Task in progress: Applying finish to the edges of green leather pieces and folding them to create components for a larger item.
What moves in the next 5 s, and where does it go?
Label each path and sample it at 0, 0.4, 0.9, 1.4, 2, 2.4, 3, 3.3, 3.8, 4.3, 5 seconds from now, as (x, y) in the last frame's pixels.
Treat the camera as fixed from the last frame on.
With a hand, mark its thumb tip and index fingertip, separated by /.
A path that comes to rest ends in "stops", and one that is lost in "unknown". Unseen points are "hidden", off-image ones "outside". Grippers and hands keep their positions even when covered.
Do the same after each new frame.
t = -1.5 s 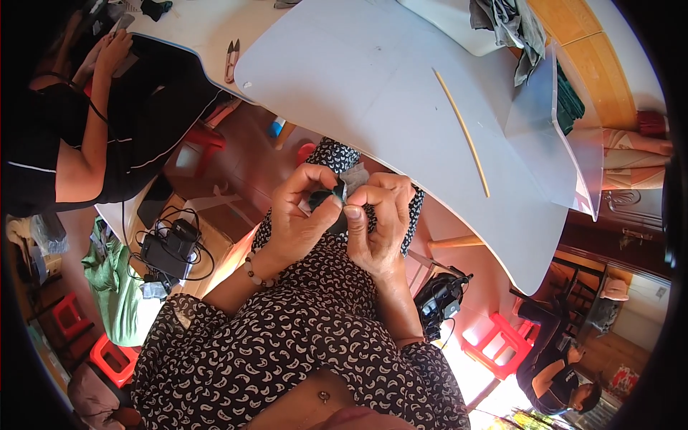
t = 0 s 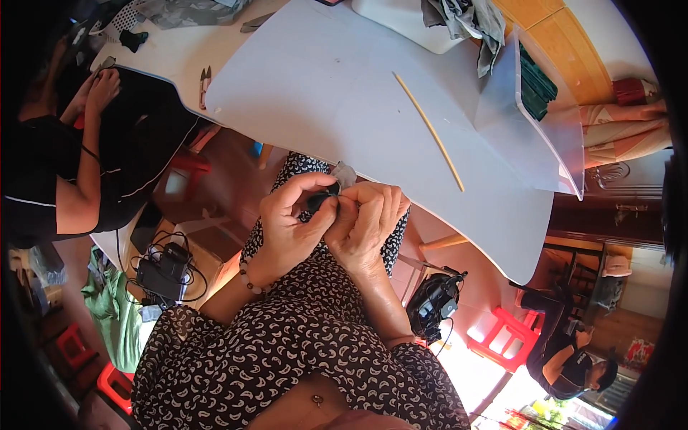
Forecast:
small green and gray leather piece: (333, 189) (327, 191) (334, 200) (345, 211) (335, 204) (341, 225) (335, 220) (334, 212) (339, 202) (335, 211) (326, 207)
left hand: (333, 201)/(329, 178) (318, 203)/(317, 186) (329, 208)/(321, 192) (334, 212)/(330, 200) (319, 211)/(326, 205) (322, 218)/(334, 218) (325, 219)/(321, 207) (327, 215)/(319, 207) (322, 206)/(317, 200) (330, 221)/(325, 216) (321, 220)/(312, 208)
right hand: (344, 195)/(349, 196) (329, 203)/(335, 202) (349, 186)/(354, 173) (363, 176)/(349, 185) (347, 213)/(365, 199) (356, 208)/(357, 207) (344, 202)/(342, 206) (341, 203)/(338, 202) (334, 211)/(349, 208) (338, 209)/(337, 205) (336, 206)/(334, 208)

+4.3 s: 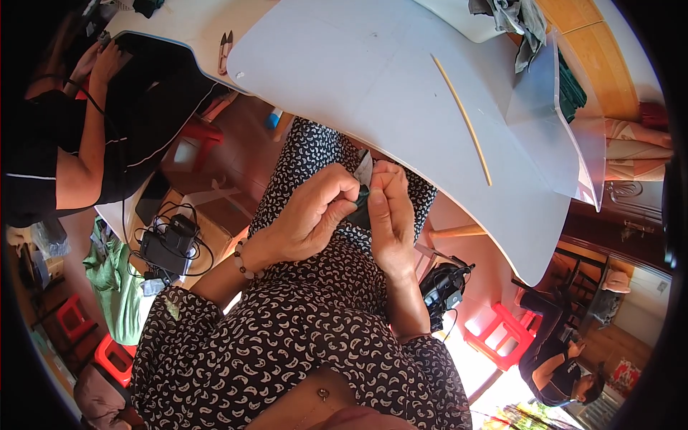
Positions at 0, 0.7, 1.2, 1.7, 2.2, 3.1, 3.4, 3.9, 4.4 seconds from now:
small green and gray leather piece: (362, 193) (354, 188) (352, 185) (356, 191) (356, 188) (361, 184) (350, 199) (353, 178) (358, 174)
left hand: (356, 204)/(352, 198) (347, 201)/(339, 188) (346, 199)/(337, 182) (339, 230)/(343, 239) (348, 200)/(340, 190) (340, 213)/(352, 209) (339, 207)/(338, 200) (339, 205)/(341, 195) (345, 199)/(340, 189)
right hand: (366, 192)/(364, 186) (363, 188)/(361, 190) (366, 186)/(364, 186) (371, 182)/(366, 184) (370, 187)/(362, 184) (371, 201)/(378, 202) (366, 190)/(362, 199) (367, 179)/(357, 191) (364, 179)/(354, 191)

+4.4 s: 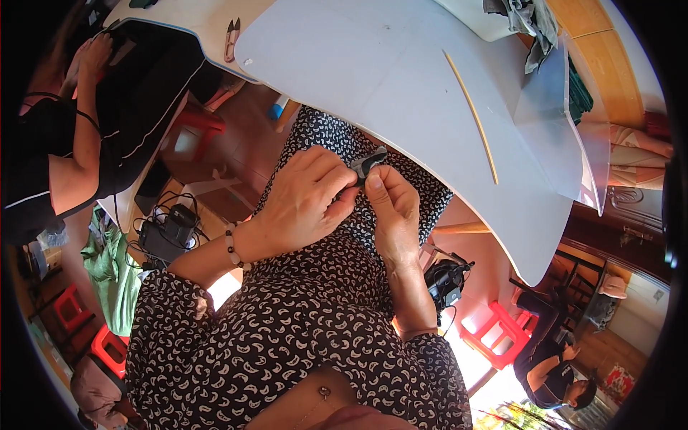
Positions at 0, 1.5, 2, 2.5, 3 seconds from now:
small green and gray leather piece: (365, 168) (360, 193) (349, 208) (352, 206) (366, 198)
left hand: (352, 193)/(348, 182) (353, 196)/(346, 184) (352, 194)/(354, 178) (354, 197)/(357, 180) (343, 183)/(340, 152)
right hand: (371, 173)/(361, 185) (365, 197)/(372, 195) (379, 184)/(366, 189) (372, 191)/(379, 189) (383, 171)/(382, 178)

